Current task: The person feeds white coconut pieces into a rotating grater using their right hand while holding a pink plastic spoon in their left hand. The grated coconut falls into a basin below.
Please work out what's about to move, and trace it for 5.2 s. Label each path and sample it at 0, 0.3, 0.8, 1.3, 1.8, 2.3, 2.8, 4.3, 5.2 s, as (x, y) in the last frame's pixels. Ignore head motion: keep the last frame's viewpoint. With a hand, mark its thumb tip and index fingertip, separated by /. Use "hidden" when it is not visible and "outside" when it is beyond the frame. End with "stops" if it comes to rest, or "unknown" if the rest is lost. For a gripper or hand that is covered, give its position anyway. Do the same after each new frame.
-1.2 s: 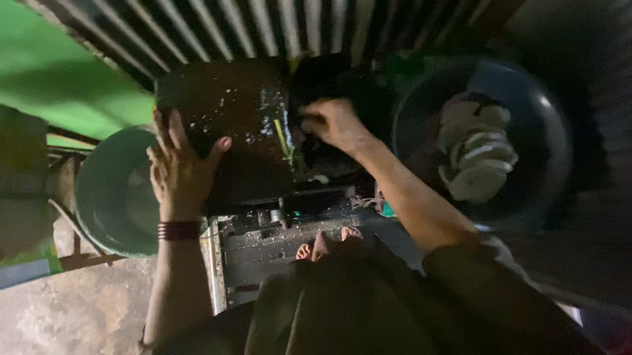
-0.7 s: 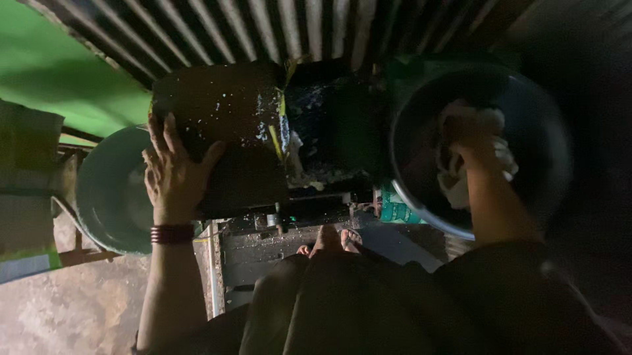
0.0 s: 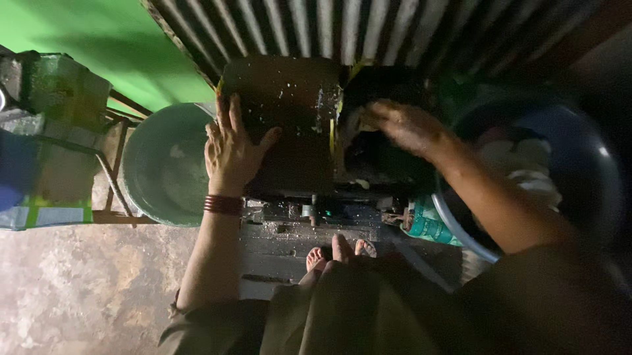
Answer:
white coconut piece: (361, 122) (359, 124) (355, 126) (354, 128) (357, 131) (353, 134) (351, 137) (348, 144) hidden
right hand: (375, 123)/(369, 112) (383, 129)/(372, 116) (377, 128)/(376, 121) (372, 131)/(371, 125) (374, 135)/(373, 128) (368, 142)/(368, 134) (365, 147)/(356, 138) (363, 141)/(351, 137) (351, 149)/(348, 149)

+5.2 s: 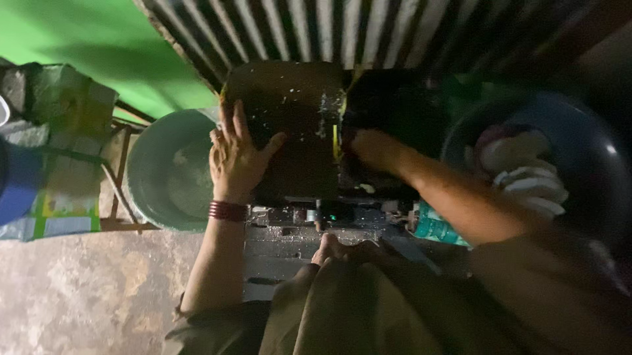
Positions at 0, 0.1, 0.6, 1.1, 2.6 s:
left hand: (282, 137)/(232, 101) (281, 141)/(232, 103) (271, 144)/(224, 106) (278, 136)/(229, 100) (283, 135)/(233, 99)
right hand: (354, 150)/(351, 150) (350, 145)/(347, 143) (498, 135)/(498, 134) (457, 112)/(454, 101) (367, 138)/(365, 133)

